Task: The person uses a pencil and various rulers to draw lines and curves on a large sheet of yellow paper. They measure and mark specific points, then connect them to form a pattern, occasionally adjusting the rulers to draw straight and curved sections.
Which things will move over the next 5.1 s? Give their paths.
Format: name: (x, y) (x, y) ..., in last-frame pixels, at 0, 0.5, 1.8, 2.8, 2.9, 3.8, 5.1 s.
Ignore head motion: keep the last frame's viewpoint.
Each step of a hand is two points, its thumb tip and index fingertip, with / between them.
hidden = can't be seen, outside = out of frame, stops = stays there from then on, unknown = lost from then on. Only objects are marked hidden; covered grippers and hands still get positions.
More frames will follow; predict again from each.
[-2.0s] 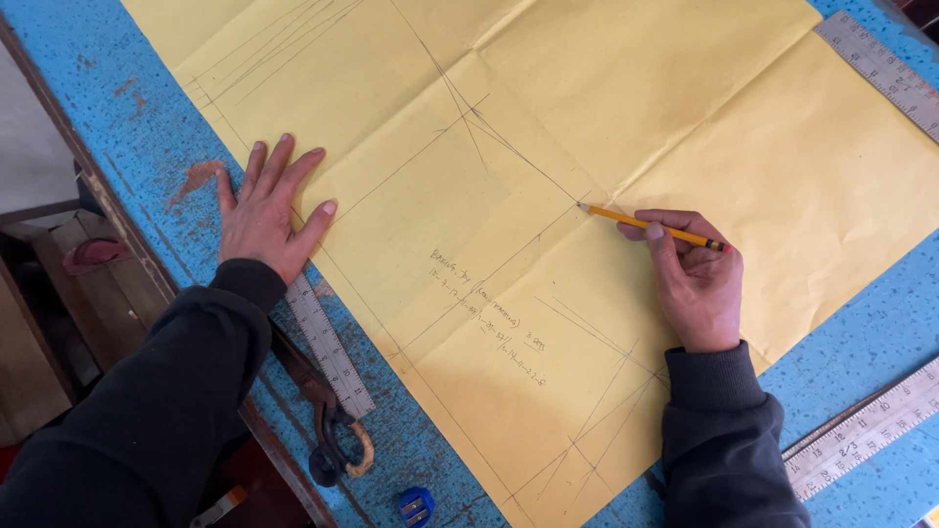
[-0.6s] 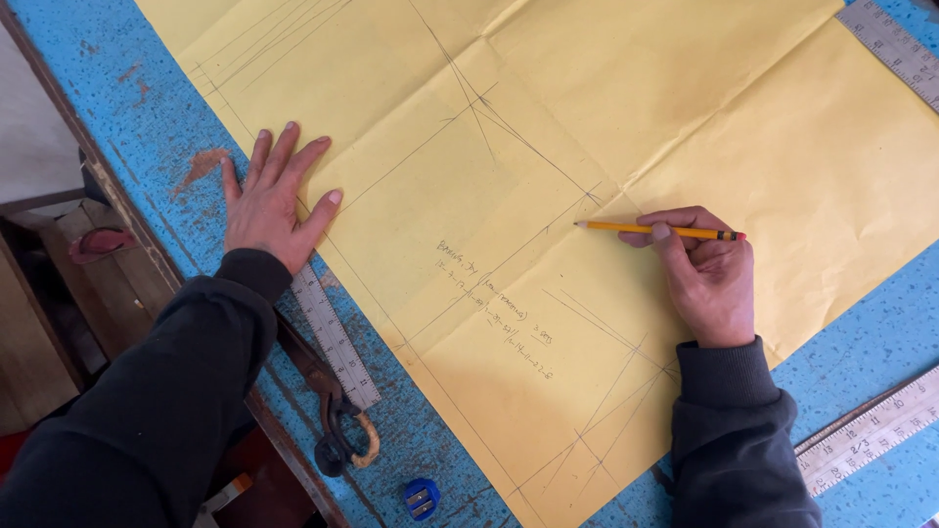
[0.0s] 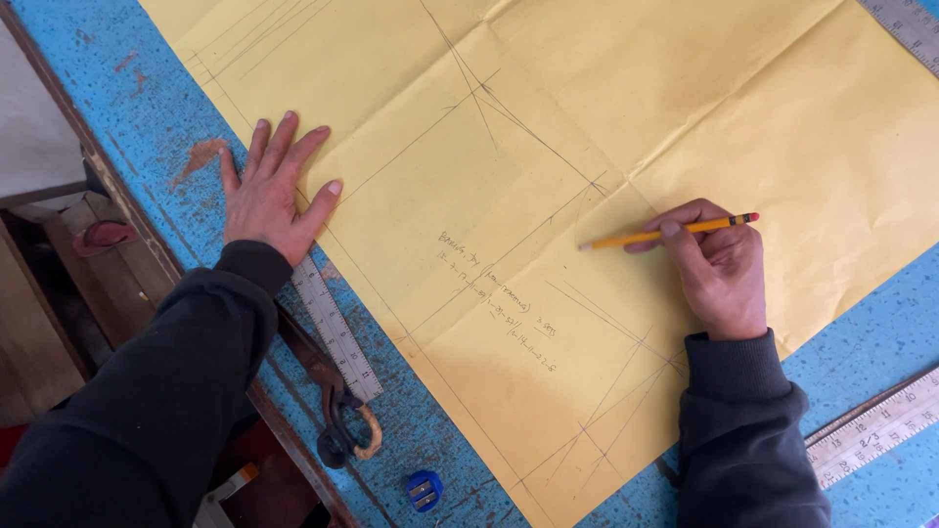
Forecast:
yellow pencil with red eraser: (669, 232) (670, 248) (668, 249) (684, 219) (681, 220) (666, 218) (658, 222)
right hand: (661, 224)/(659, 251) (666, 234)/(650, 254) (667, 238)/(656, 261) (681, 207)/(665, 220) (674, 207)/(666, 214) (667, 208)/(651, 201) (663, 211)/(644, 211)

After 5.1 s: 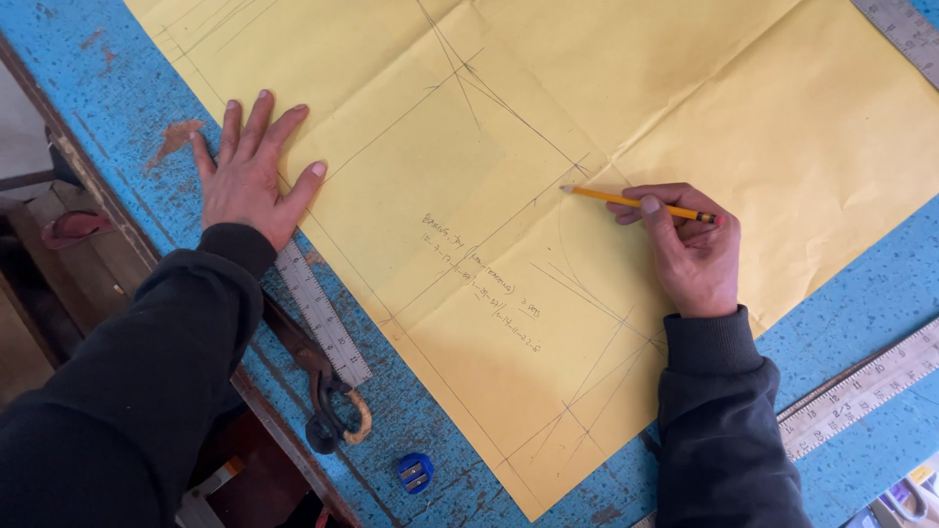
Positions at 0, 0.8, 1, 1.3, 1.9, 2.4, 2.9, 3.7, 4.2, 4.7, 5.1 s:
yellow pencil with red eraser: (641, 204) (641, 202) (639, 205) (638, 212) (637, 224) (634, 226) (633, 228) (646, 241) (642, 237) (668, 245) (717, 235)
right hand: (646, 193)/(628, 194) (642, 194)/(625, 195) (640, 196)/(623, 198) (639, 200)/(621, 205) (639, 210)/(618, 216) (638, 210)/(624, 225) (636, 212)/(622, 234) (644, 215)/(630, 241) (641, 210)/(627, 239) (667, 206)/(657, 232) (749, 215)/(710, 225)

